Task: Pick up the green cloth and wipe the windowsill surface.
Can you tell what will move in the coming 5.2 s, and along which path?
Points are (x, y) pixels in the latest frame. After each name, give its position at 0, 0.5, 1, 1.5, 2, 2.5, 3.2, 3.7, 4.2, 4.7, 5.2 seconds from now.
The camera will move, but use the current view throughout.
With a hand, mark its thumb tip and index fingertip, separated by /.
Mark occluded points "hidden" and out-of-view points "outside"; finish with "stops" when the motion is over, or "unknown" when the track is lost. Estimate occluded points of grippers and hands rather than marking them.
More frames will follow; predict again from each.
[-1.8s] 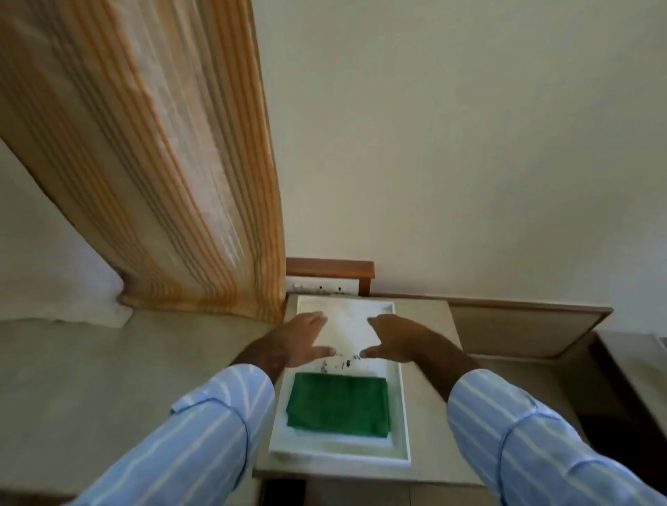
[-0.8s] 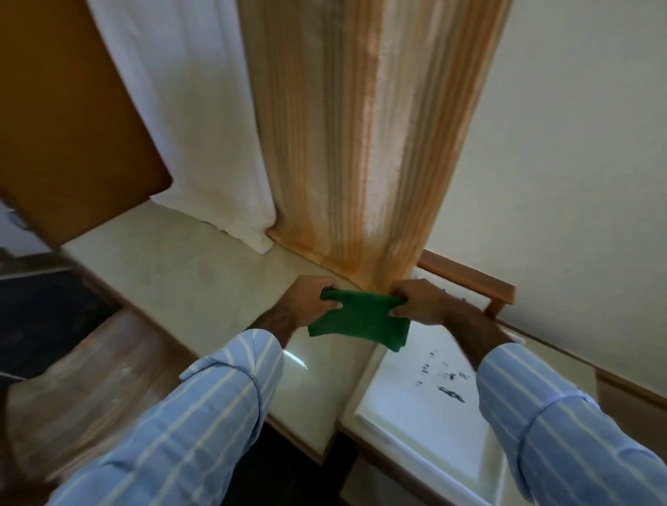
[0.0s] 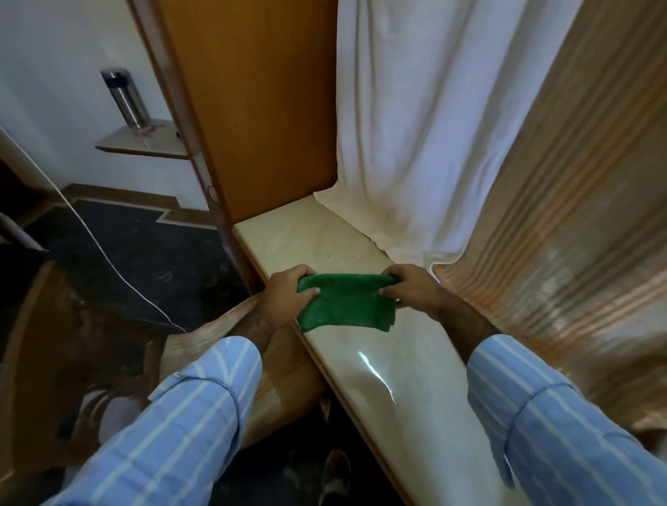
folded green cloth: (348, 300) (334, 287) (322, 280) (330, 240) (328, 258) (351, 235) (353, 236) (346, 259) (336, 254) (354, 245) (353, 244)
left hand: (317, 290)/(317, 282) (313, 277)/(313, 269) (336, 306)/(325, 288) (347, 255)/(332, 247) (341, 286)/(328, 268) (366, 252)/(353, 242) (368, 256)/(356, 245) (355, 284)/(348, 269) (343, 276)/(336, 264) (363, 266)/(355, 254) (363, 264)/(355, 251)
right hand: (386, 291)/(382, 284) (356, 293)/(364, 290) (369, 295)/(379, 284) (371, 297)/(382, 280) stops

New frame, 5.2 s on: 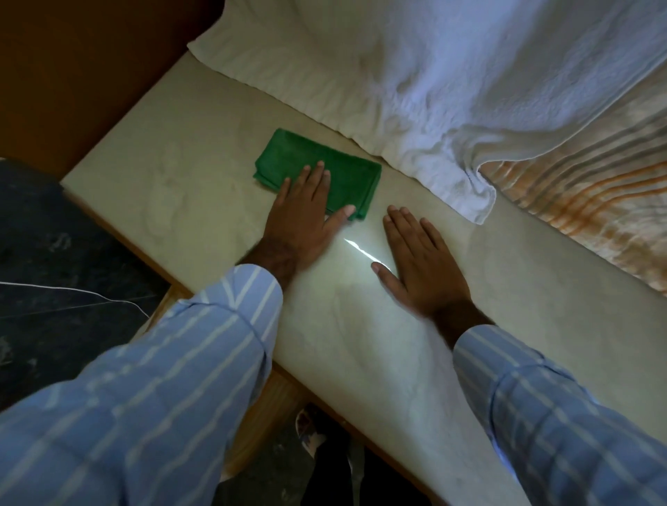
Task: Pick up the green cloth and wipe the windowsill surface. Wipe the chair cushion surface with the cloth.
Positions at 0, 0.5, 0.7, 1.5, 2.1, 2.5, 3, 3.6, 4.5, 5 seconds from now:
folded green cloth: (318, 172) (262, 229) (245, 179) (261, 212) (152, 293) (156, 405) (142, 360) (147, 351) (162, 398) (191, 346)
left hand: (348, 204)/(322, 172) (301, 264)/(267, 230) (289, 199)/(251, 175) (231, 207)/(206, 212) (129, 314)/(117, 311) (131, 428)/(123, 424) (122, 382)/(121, 375) (162, 363)/(143, 347) (148, 430)/(139, 415) (195, 364)/(194, 339)
right hand: (379, 259)/(393, 214) (365, 256)/(386, 211) (333, 240)/(352, 195) (293, 212)/(313, 201) (171, 263)/(168, 250) (183, 380)/(180, 370) (163, 338)/(165, 328) (201, 316)/(195, 295) (213, 319)/(209, 296) (218, 316)/(209, 296)

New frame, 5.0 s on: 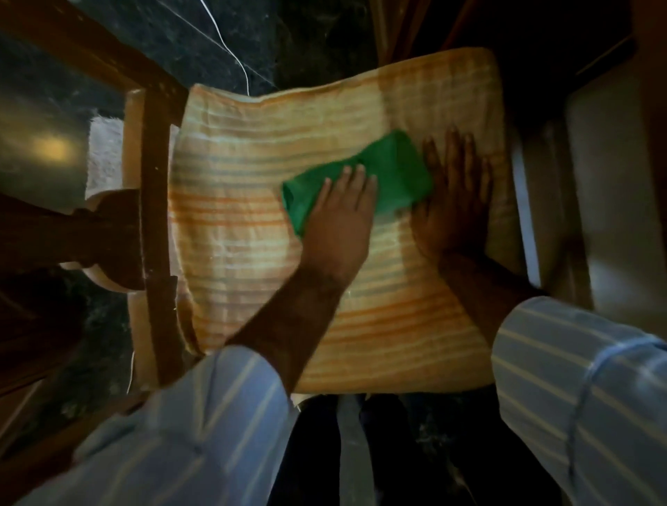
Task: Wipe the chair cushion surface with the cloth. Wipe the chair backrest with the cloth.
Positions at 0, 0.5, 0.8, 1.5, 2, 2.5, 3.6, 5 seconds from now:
folded green cloth: (357, 182) (373, 348) (335, 154) (210, 131) (276, 348) (313, 195) (261, 169) hidden
left hand: (351, 213)/(360, 176) (323, 360)/(342, 320) (315, 190)/(329, 156) (197, 168)/(212, 119) (273, 390)/(287, 344) (315, 228)/(324, 184) (187, 170)/(166, 160) unknown
right hand: (422, 175)/(438, 134) (424, 172)/(439, 133) (423, 173)/(437, 133) (423, 174)/(438, 133) (424, 175)/(440, 133) (425, 175)/(439, 135) (318, 135)/(324, 136) unknown

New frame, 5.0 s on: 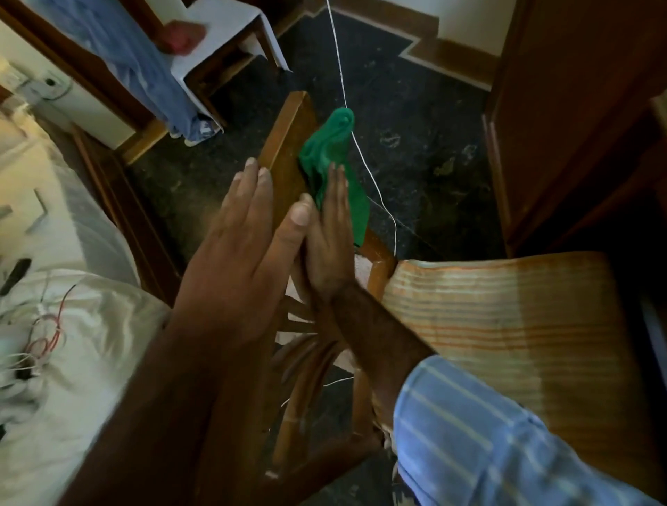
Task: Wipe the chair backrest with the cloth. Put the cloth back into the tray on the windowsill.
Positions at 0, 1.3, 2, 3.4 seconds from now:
folded green cloth: (333, 169) (352, 196) (373, 246) hidden
left hand: (299, 211)/(269, 160) (340, 239)/(255, 164) (405, 224)/(398, 224) unknown
right hand: (307, 192)/(334, 158) (324, 209)/(336, 209) (418, 294)/(398, 249) unknown

